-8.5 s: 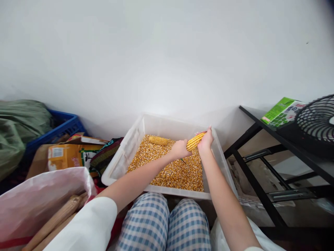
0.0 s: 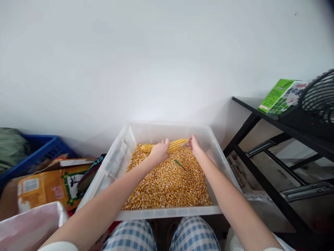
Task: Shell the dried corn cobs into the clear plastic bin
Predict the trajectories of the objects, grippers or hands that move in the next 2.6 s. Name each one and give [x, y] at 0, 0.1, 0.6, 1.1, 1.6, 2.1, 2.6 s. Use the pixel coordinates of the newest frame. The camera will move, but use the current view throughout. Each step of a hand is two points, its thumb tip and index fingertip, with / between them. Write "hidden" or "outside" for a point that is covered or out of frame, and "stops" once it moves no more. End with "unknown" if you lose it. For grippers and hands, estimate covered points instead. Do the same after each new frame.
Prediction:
partly shelled yellow corn cob: [176, 145] [179, 140] [186, 142] [178, 143] [185, 144] [181, 143] [183, 142]
left hand: [168, 155]/[168, 145] [169, 145]/[170, 140] [180, 154]/[178, 145] [172, 153]/[169, 146] [181, 159]/[180, 155] [175, 152]/[172, 146] [183, 159]/[181, 155]
right hand: [191, 135]/[189, 138] [193, 132]/[187, 132] [205, 127]/[197, 130] [195, 131]/[187, 132] [199, 126]/[190, 132] [194, 130]/[184, 134] [196, 127]/[187, 133]

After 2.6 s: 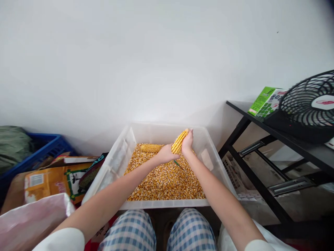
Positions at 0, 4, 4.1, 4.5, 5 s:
partly shelled yellow corn cob: [180, 141] [168, 138] [170, 137] [170, 134] [164, 132]
left hand: [179, 157]/[178, 153] [174, 142]/[172, 140] [172, 136]/[174, 138] [169, 131]/[172, 133] [166, 130]/[168, 135]

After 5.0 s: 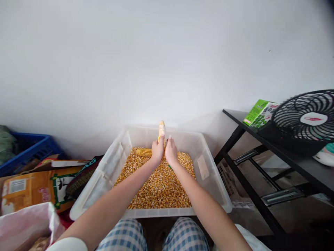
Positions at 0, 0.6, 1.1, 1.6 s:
partly shelled yellow corn cob: [162, 138] [160, 145] [167, 142] [178, 145]
left hand: [164, 137]/[165, 141] [163, 139]/[162, 141] [168, 140]/[168, 140] [171, 160]/[174, 151]

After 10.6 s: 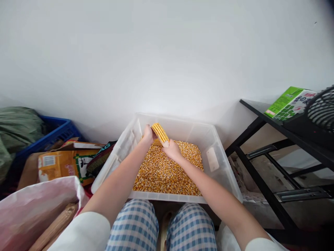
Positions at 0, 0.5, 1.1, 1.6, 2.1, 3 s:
partly shelled yellow corn cob: [161, 135] [159, 139] [163, 134] [171, 142] [161, 148] [175, 143]
right hand: [163, 149]/[165, 145] [157, 155]/[158, 152] [166, 149]/[166, 144] [176, 149]/[177, 143] [171, 143]/[170, 141] [182, 134]/[179, 144]

